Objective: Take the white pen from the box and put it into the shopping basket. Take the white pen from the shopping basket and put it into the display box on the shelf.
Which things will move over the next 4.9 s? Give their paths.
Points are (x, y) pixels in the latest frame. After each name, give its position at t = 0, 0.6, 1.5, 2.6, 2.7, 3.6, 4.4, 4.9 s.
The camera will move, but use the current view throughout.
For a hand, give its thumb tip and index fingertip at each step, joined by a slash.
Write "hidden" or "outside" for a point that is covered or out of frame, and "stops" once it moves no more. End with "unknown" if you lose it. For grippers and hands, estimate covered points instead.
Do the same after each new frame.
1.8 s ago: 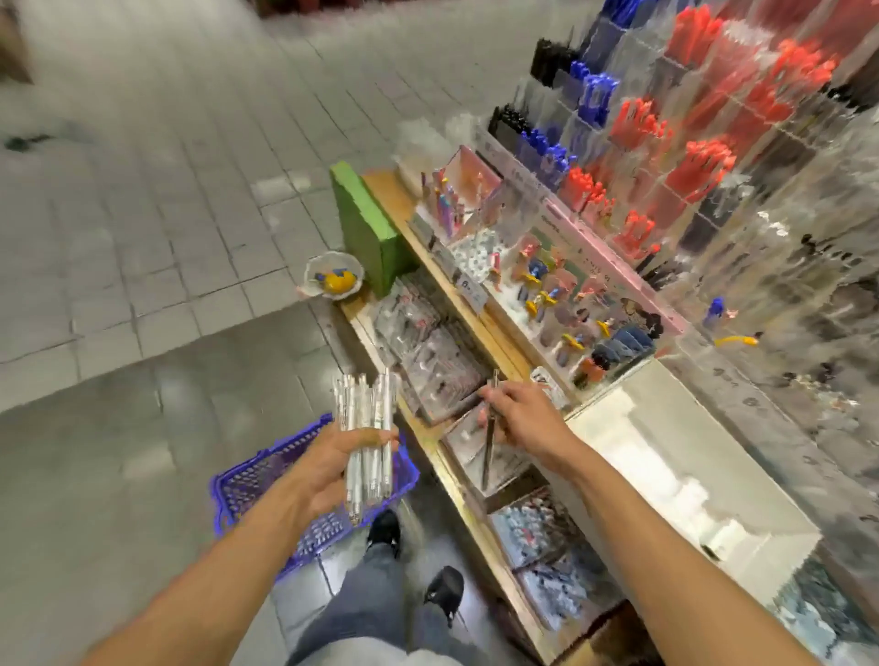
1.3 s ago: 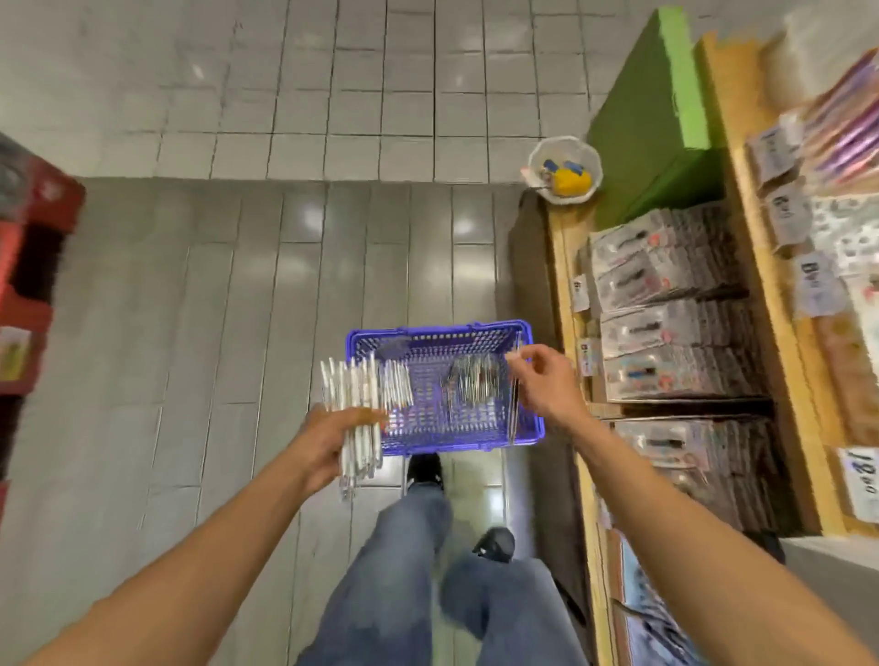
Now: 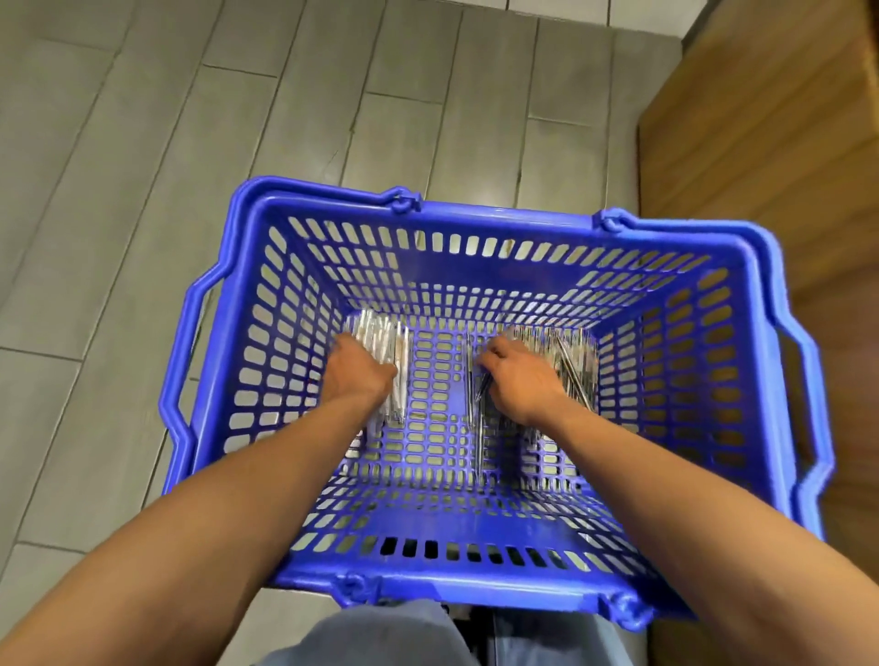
blue shopping basket: (488, 405) (488, 405) (488, 405) (488, 405) (487, 401) (443, 265) hidden hidden
bunch of white pens: (376, 357) (389, 366) (382, 375) (361, 373) stops
left hand: (394, 368)/(347, 341) (414, 370)/(354, 329) (393, 360)/(377, 369) (261, 386)/(248, 374) (238, 393)/(182, 344) unknown
right hand: (499, 379)/(476, 351) (511, 413)/(495, 400) (484, 377)/(499, 340) (765, 440)/(841, 414) (767, 437)/(854, 424) unknown

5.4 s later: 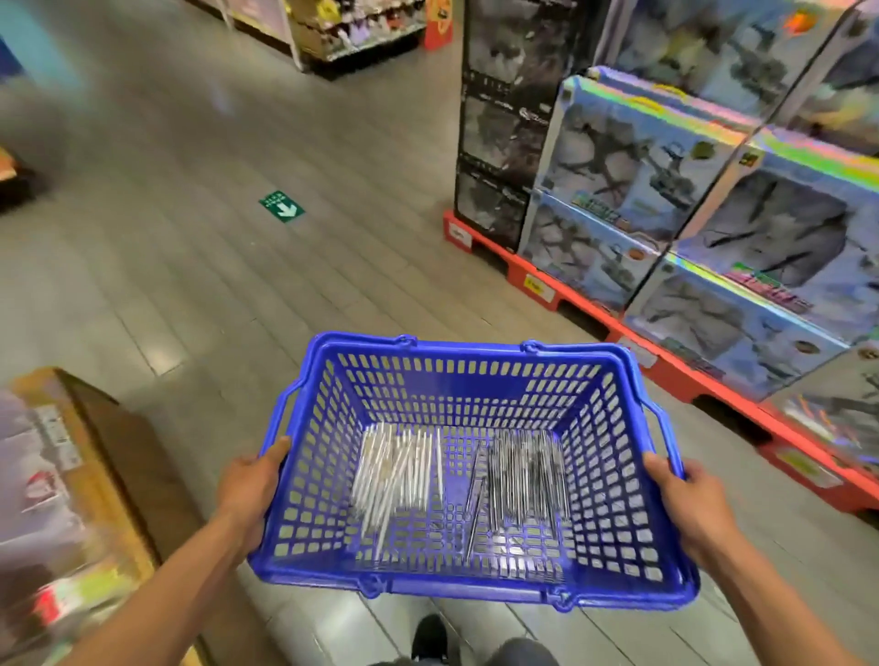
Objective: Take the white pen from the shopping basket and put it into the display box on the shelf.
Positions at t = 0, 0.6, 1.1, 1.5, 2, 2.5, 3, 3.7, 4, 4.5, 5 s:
blue shopping basket: (471, 474) (336, 349) (252, 274) (175, 231) (105, 180) (3, 158) outside outside outside outside outside
left hand: (293, 439)/(294, 468) (166, 381)/(181, 404) (104, 316)/(119, 336) (26, 268)/(44, 285) outside outside outside outside outside outside outside
right hand: (640, 459)/(638, 479) (440, 272)/(446, 288) (325, 194)/(332, 206) (240, 154)/(248, 166) (163, 111)/(171, 121) (41, 88)/(53, 98) outside outside outside outside outside

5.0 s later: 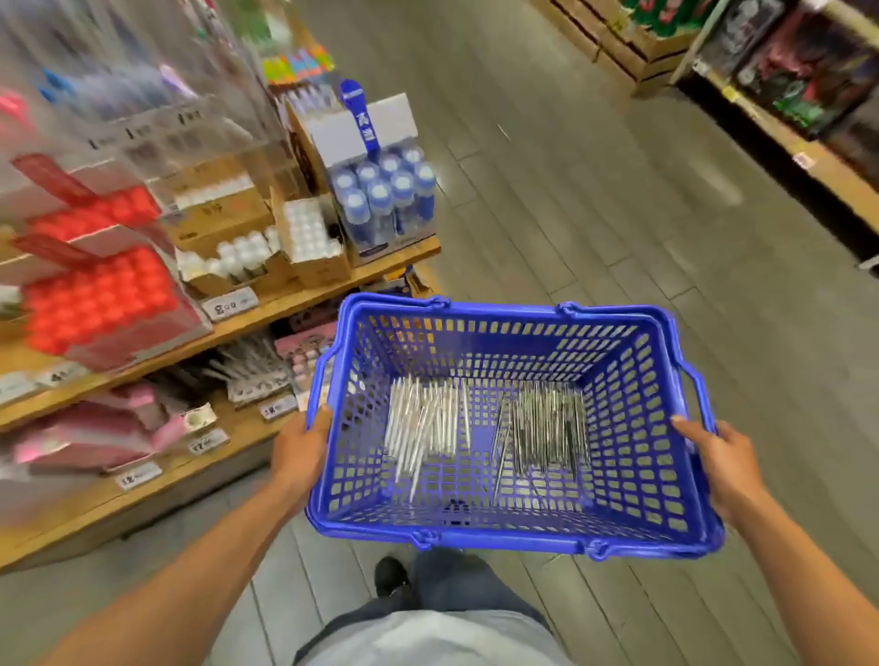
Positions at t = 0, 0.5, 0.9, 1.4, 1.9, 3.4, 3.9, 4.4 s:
blue shopping basket: (508, 428) (419, 439) (415, 466) (411, 456) (404, 447) (414, 446) stops
bunch of white pens: (420, 426) (420, 426) (420, 426) (420, 426) (420, 426) (420, 426) (359, 473) (357, 474)
left hand: (327, 406)/(337, 423) (224, 490)/(245, 503) (265, 535)/(279, 547) (311, 507)/(321, 516) (317, 495)/(326, 502) (356, 478)/(359, 477) stops
right hand: (669, 422)/(682, 433) (556, 392)/(562, 398) (514, 404)/(517, 408) (478, 419)/(480, 420) (470, 416)/(471, 417) (369, 473)/(379, 475) (358, 451)/(362, 461) (383, 468)/(382, 467)

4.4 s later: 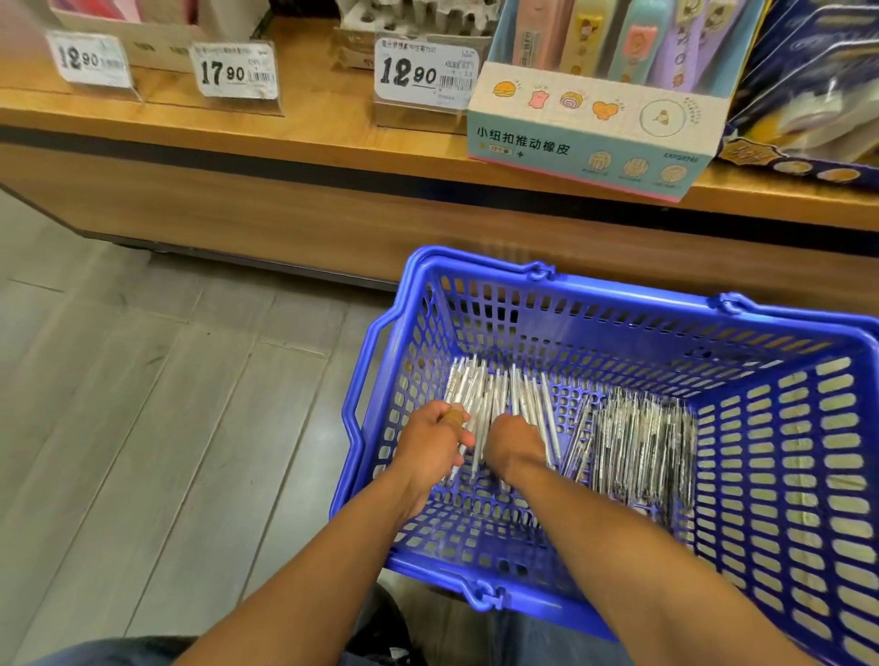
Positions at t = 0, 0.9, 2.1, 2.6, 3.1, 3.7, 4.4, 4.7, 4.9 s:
bunch of white pens: (464, 412) (438, 442) (432, 436) (434, 440) (435, 440) (441, 433) stops
left hand: (453, 418)/(468, 413) (454, 417)/(445, 409) (462, 405)/(456, 421) (457, 416)/(438, 416) (466, 406)/(446, 416) (469, 397)/(468, 413) (479, 390)/(452, 403) (470, 404)/(437, 405) (469, 412)/(432, 405)
right hand: (505, 443)/(502, 439) (510, 425)/(517, 441) (461, 428)/(456, 442) (528, 436)/(538, 399) (478, 427)/(486, 437) (528, 426)/(537, 422) (469, 443)/(483, 445) (450, 461)/(457, 463) (523, 425)/(526, 426)

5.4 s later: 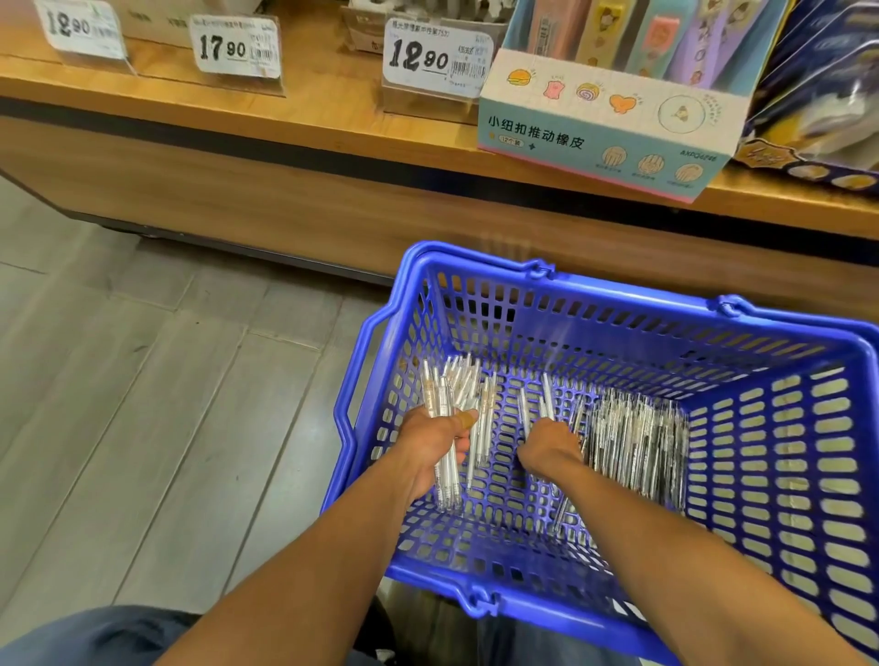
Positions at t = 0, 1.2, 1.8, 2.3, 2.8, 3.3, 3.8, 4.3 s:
left hand: (480, 412)/(448, 412) (474, 418)/(453, 417) (489, 397)/(429, 398) (480, 412)/(425, 405) (482, 399)/(433, 400) (476, 410)/(430, 402) (475, 424)/(439, 413) (473, 425)/(443, 417)
right hand: (530, 451)/(535, 445) (543, 445)/(554, 422) (463, 440)/(466, 437) (553, 425)/(559, 425) (495, 429)/(500, 440) (457, 441)/(464, 445) (498, 419)/(499, 426) (480, 411)/(496, 428)

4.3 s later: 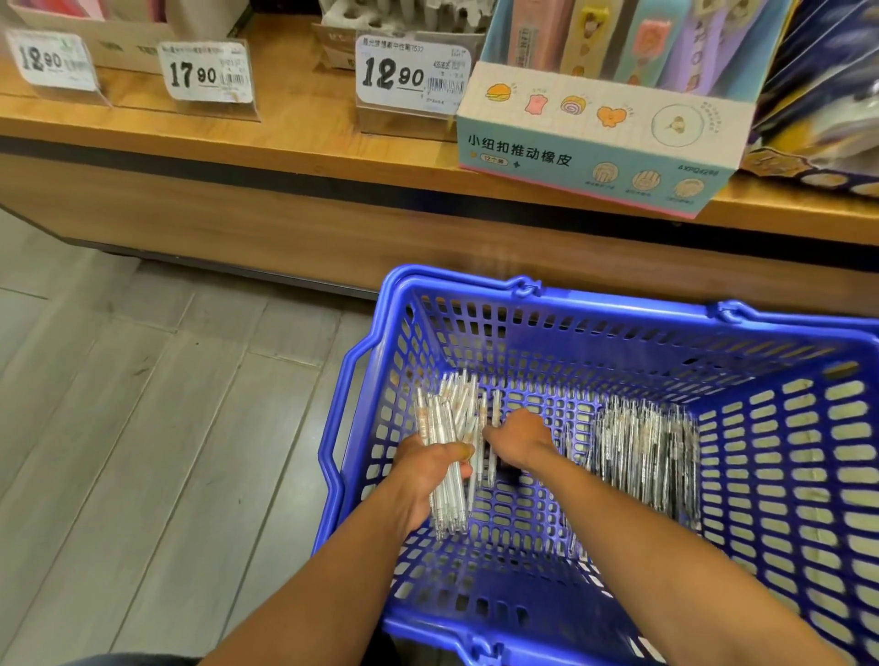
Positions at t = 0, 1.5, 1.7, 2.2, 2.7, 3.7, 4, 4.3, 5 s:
bunch of white pens: (442, 457) (452, 453) (453, 454) (453, 453) (456, 457) (463, 455) (461, 460) (462, 460) (301, 425)
left hand: (475, 446)/(445, 436) (495, 415)/(445, 412) (495, 431)/(435, 416) (494, 439)/(458, 418) (488, 443)/(450, 425) (491, 449)/(489, 437) (488, 457)/(479, 438) (491, 454)/(482, 439) (367, 430)/(388, 414)
right hand: (484, 428)/(500, 446) (469, 462)/(475, 456) (459, 468)/(469, 454) (479, 441)/(494, 446) (486, 436)/(498, 445) (486, 416)/(487, 433) (487, 405)/(489, 414) (492, 407)/(505, 400) (597, 389)/(594, 408)

